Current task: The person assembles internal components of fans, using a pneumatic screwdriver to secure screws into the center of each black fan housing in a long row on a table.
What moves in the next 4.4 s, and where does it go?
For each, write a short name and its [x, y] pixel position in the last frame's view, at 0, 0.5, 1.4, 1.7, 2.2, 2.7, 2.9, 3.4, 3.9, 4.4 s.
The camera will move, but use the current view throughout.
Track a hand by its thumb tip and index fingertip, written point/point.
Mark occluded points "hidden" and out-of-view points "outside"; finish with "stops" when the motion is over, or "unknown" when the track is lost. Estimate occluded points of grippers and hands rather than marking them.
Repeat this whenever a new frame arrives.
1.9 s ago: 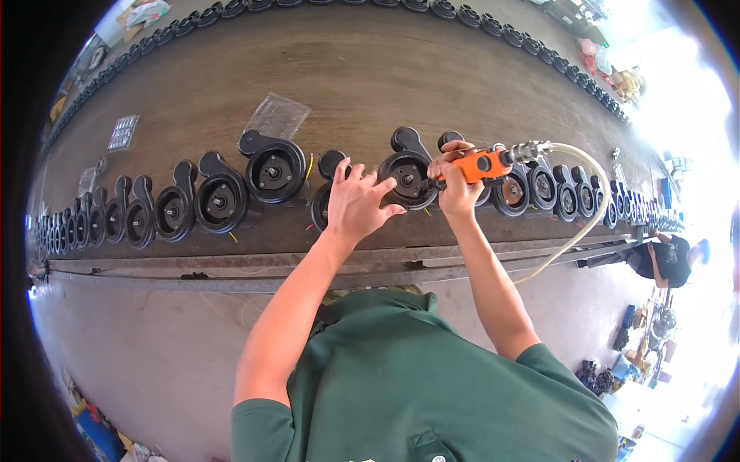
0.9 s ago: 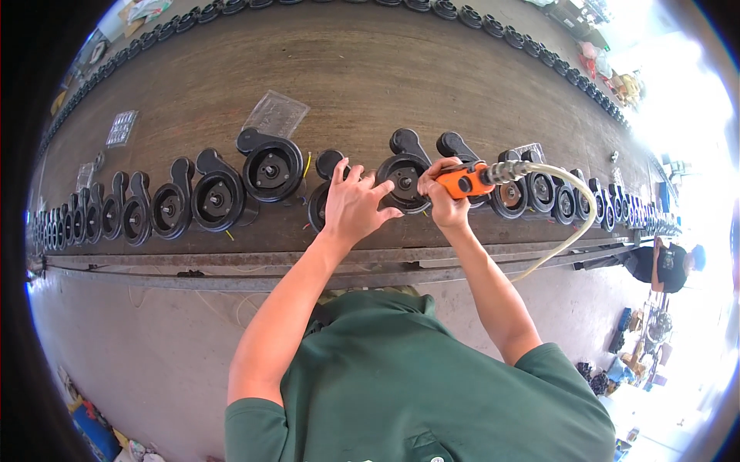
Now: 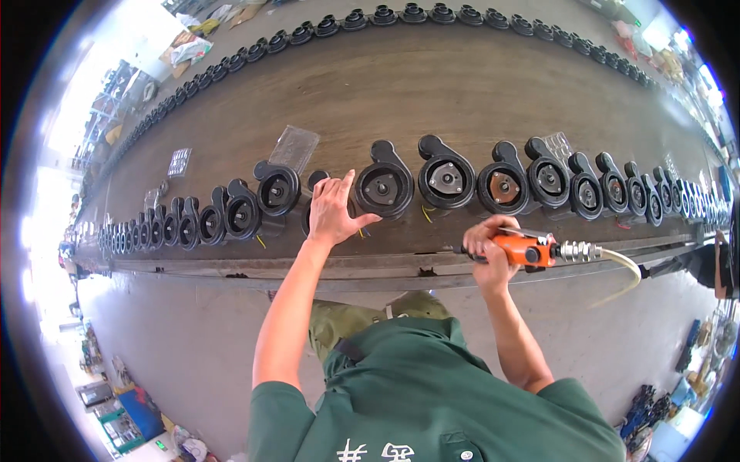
orange pneumatic screwdriver: [523, 251] [535, 279] [589, 258] [581, 241] [551, 216] [518, 164] [505, 160] [505, 157] [506, 137] [500, 131]
left hand: [379, 218]/[351, 171] [381, 217]/[356, 173] [370, 208]/[345, 172] [436, 196]/[428, 169] [441, 199]/[446, 169] [445, 199]/[438, 171] [445, 199]/[436, 172] [443, 201]/[433, 175] [441, 200]/[432, 185] [442, 200]/[432, 185]
right hand: [483, 240]/[492, 222] [510, 272]/[514, 257] [560, 251]/[565, 235] [555, 235]/[559, 219] [515, 203]/[522, 188] [481, 159]/[485, 143] [471, 159]/[473, 144] [470, 158]/[472, 144] [470, 141]/[470, 127] [468, 135]/[466, 123]

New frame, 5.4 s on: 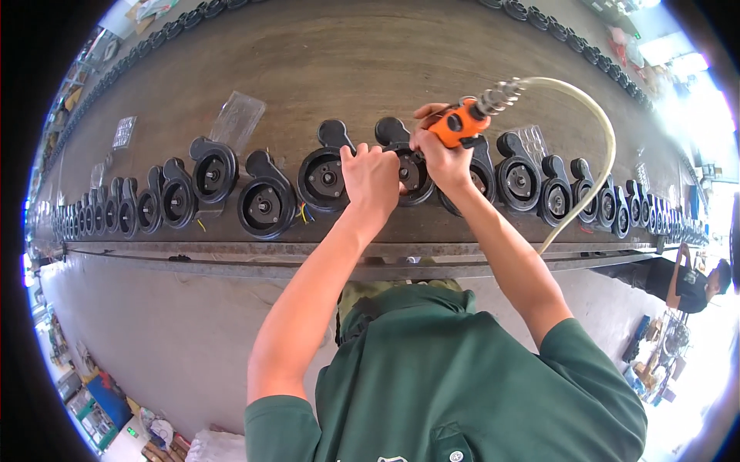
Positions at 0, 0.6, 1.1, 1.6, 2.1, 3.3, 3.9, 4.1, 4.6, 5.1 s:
orange pneumatic screwdriver: [459, 124] [476, 146] [475, 153] [479, 146] [457, 163] [446, 136] [424, 145] [426, 137] [432, 131] [474, 115]
right hand: [418, 131]/[421, 118] [436, 154]/[436, 138] [434, 159]/[435, 145] [441, 151]/[441, 137] [418, 167]/[421, 154] [403, 147]/[400, 130] [388, 159]/[385, 145] [389, 153]/[386, 139] [391, 144]/[391, 128] [434, 122]/[433, 104]

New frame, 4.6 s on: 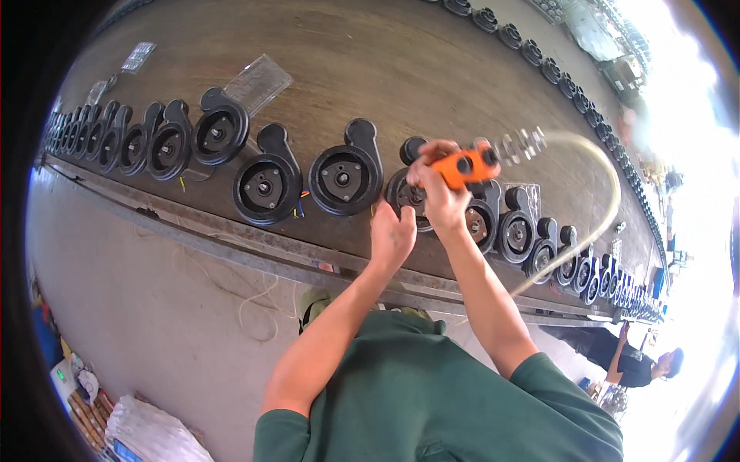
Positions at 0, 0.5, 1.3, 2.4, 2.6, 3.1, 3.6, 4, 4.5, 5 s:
orange pneumatic screwdriver: [465, 166] [505, 164] [484, 159] [480, 210] [485, 204] [568, 270] [560, 267] [547, 248] [538, 231] [542, 212]
left hand: [403, 206]/[390, 191] [405, 207]/[398, 197] [404, 204]/[398, 192] [402, 205]/[394, 191] [405, 205]/[398, 199] [456, 235]/[459, 213] [446, 232]/[462, 204] [446, 233]/[464, 204] [447, 231]/[448, 212] [445, 231]/[450, 212]
right hand: [421, 166]/[426, 150] [466, 157]/[471, 140] [444, 156]/[451, 145] [441, 203]/[445, 188] [448, 201]/[454, 182] [545, 250]/[556, 236] [540, 252]/[548, 239] [525, 231]/[533, 219] [514, 216]/[520, 204] [517, 200]/[523, 189]

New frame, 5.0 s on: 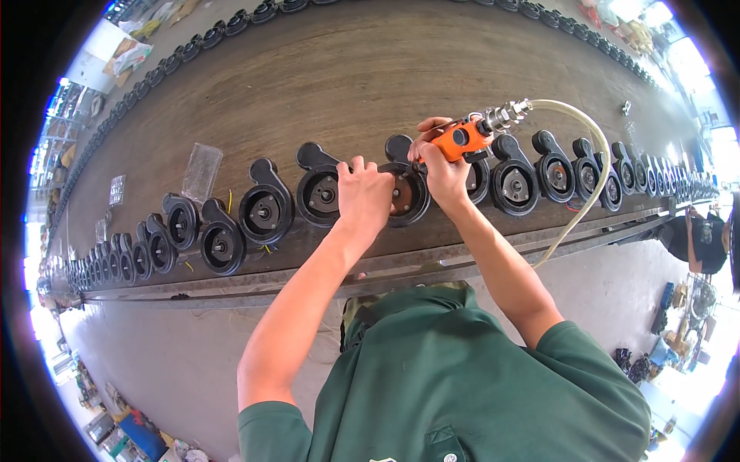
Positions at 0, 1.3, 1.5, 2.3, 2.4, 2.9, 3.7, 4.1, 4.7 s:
orange pneumatic screwdriver: [460, 139] [434, 137] [449, 145] [453, 170] [456, 170] [451, 175] [444, 154] [430, 145] [414, 152]
left hand: [387, 207]/[383, 188] [385, 199]/[383, 188] [385, 196]/[383, 187] [389, 191]/[384, 187] [390, 192]/[385, 186] [390, 199]/[385, 183] [404, 225]/[391, 225] [395, 201]/[378, 198] [395, 201]/[391, 200]
right hand: [422, 143]/[422, 127] [401, 150]/[400, 143] [408, 156]/[408, 143] [410, 182]/[410, 167] [413, 182]/[413, 166] [409, 188]/[407, 171] [401, 163]/[398, 145] [391, 158]/[388, 141] [380, 167]/[376, 154]

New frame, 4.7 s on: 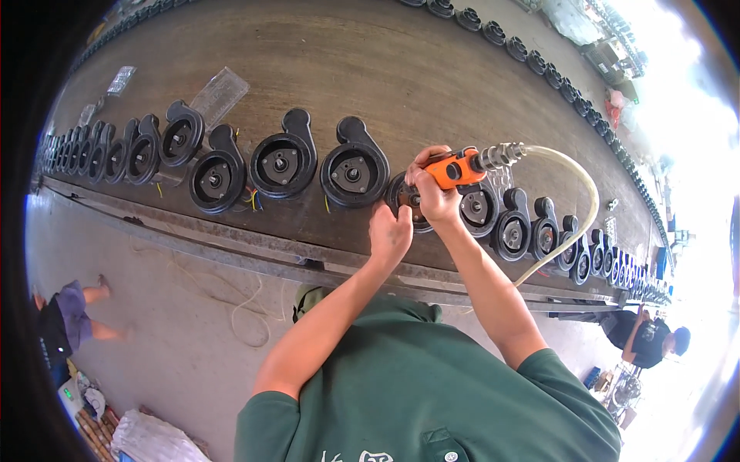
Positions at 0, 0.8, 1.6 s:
orange pneumatic screwdriver: [454, 171] [501, 170] [483, 176]
right hand: [417, 170]/[421, 158] [465, 165]/[470, 149] [447, 171]/[452, 164]

